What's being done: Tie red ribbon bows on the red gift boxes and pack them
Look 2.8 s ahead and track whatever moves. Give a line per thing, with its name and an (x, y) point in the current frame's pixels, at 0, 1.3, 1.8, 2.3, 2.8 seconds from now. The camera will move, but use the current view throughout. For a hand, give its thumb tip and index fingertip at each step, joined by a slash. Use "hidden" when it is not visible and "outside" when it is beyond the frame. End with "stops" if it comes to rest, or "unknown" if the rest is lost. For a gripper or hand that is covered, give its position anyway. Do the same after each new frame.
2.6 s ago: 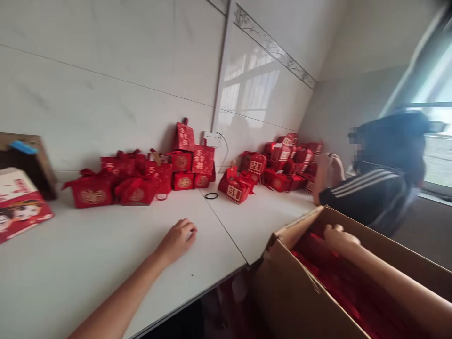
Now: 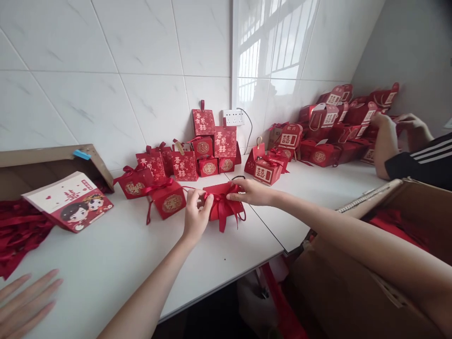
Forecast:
left hand: (211, 194)/(207, 199) (211, 203)/(206, 211) (208, 201)/(203, 212) stops
right hand: (227, 195)/(230, 194) (226, 195)/(232, 194) (228, 196)/(232, 200) (237, 200)/(246, 203) (236, 200)/(227, 185)

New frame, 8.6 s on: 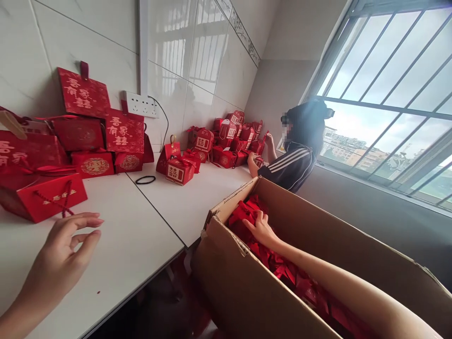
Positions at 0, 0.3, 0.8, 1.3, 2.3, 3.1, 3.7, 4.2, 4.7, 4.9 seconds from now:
red gift box with ribbon bow and cord handle: (44, 193) (44, 193) (44, 193) (66, 200) (111, 213) (98, 213) (104, 218) (102, 213) (86, 220) (85, 216)
left hand: (97, 229)/(98, 224) (100, 231)/(102, 226) (66, 223)/(45, 208) unknown
right hand: (244, 219)/(253, 213) (243, 231)/(250, 215) unknown

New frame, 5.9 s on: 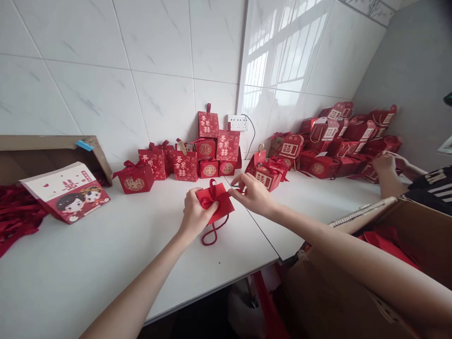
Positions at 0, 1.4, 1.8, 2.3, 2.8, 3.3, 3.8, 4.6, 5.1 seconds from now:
left hand: (215, 201)/(203, 191) (216, 203)/(219, 201) (216, 202)/(219, 201) (216, 202)/(218, 201) (211, 200)/(215, 200) (213, 203)/(217, 203) (219, 204)/(218, 204) (219, 202)/(218, 203) (214, 200)/(211, 206)
right hand: (229, 191)/(232, 188) (222, 225)/(232, 229) (219, 228)/(232, 230) (220, 237)/(234, 238) (228, 201)/(233, 191) (230, 216)/(236, 225) (229, 232)/(235, 248) (228, 196)/(247, 208) (230, 203)/(240, 206)

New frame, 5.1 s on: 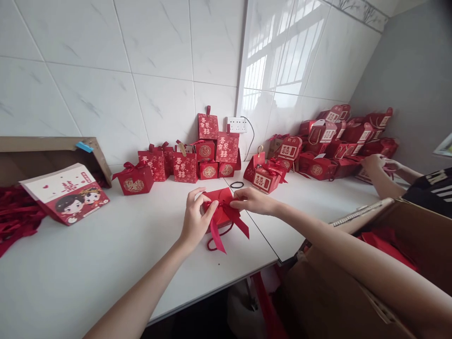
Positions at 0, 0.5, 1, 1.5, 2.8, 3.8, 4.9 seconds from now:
red gift box with ribbon bow and cord handle: (221, 208) (218, 208) (219, 209) (222, 209) (227, 194) (218, 199) (253, 196)
left hand: (214, 202)/(210, 208) (209, 199)/(206, 208) (208, 199)/(204, 210) (213, 204)/(207, 213) (208, 200)/(203, 207) (221, 220)/(230, 220) (199, 202)/(198, 202)
right hand: (229, 205)/(239, 208) (229, 204)/(236, 207) (229, 204)/(239, 203) (242, 212)/(245, 218) (233, 209)/(229, 179) (225, 218)/(223, 177) (279, 182)/(253, 196)

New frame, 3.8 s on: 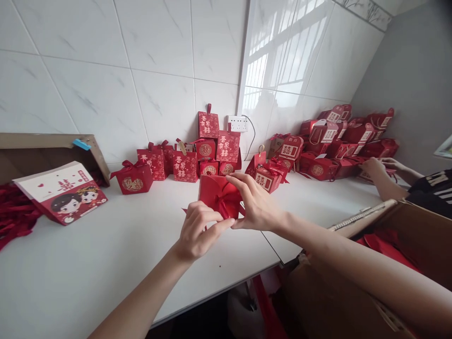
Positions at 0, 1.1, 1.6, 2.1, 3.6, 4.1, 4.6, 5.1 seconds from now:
red gift box with ribbon bow and cord handle: (220, 200) (256, 196) (324, 248) (355, 248) outside outside outside outside
left hand: (223, 221)/(232, 221) (199, 202)/(199, 202) (229, 217)/(228, 193) unknown
right hand: (227, 218)/(225, 176) (284, 182)/(256, 197) (362, 224)/(320, 236) (409, 280)/(373, 220) outside outside outside outside

